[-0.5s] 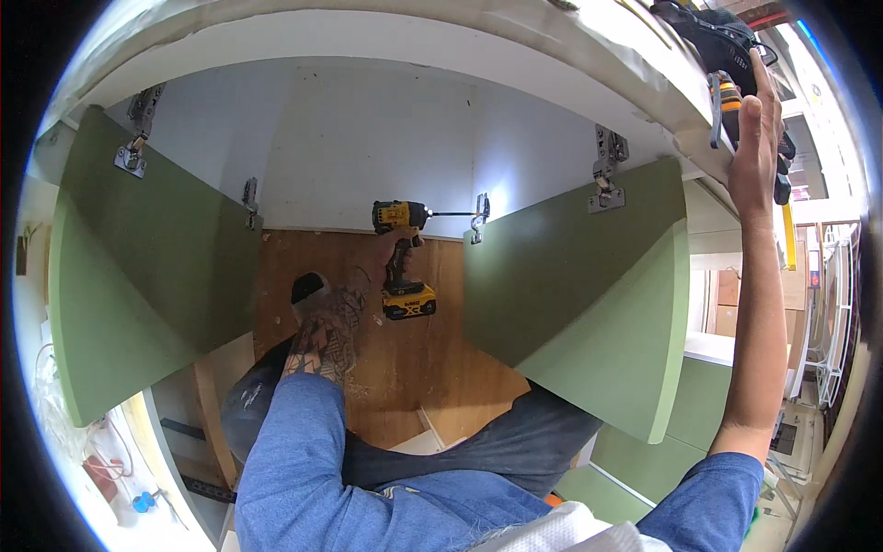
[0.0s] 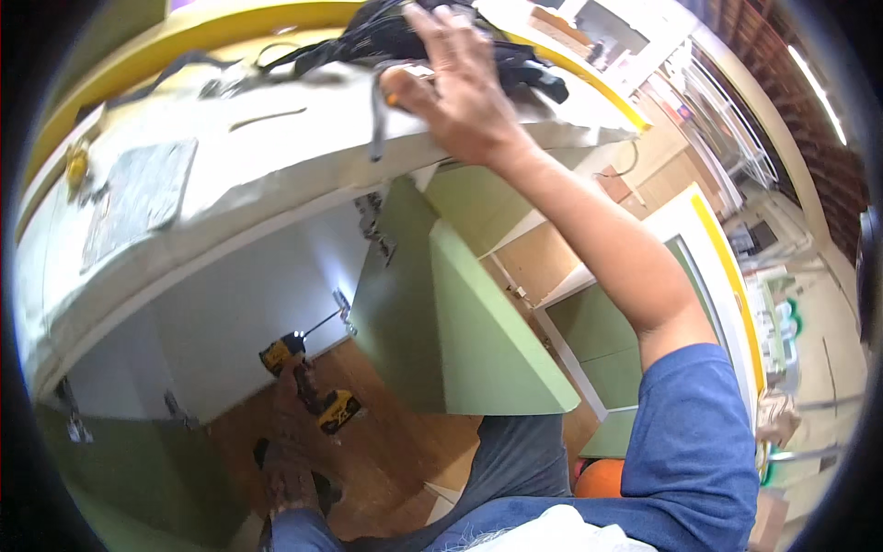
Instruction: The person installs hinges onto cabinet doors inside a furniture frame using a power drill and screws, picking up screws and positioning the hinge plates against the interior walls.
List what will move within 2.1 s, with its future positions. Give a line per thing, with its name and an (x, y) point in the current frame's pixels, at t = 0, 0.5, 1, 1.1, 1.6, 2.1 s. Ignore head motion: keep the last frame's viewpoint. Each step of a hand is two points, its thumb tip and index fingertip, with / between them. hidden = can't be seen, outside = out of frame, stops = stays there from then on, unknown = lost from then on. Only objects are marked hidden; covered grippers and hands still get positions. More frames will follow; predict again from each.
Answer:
yellow and black cordless drill: (305, 382) (298, 378) (307, 375) (309, 375) (287, 376) (318, 395)
left hand: (299, 353)/(303, 361) (296, 351)/(300, 361) (305, 348)/(308, 356) (305, 347)/(309, 356) (289, 337)/(294, 344) (306, 354)/(315, 352)
right hand: (382, 80)/(423, 3) (378, 81)/outside (383, 79)/outside (387, 77)/outside (399, 65)/outside (336, 43)/(334, 4)

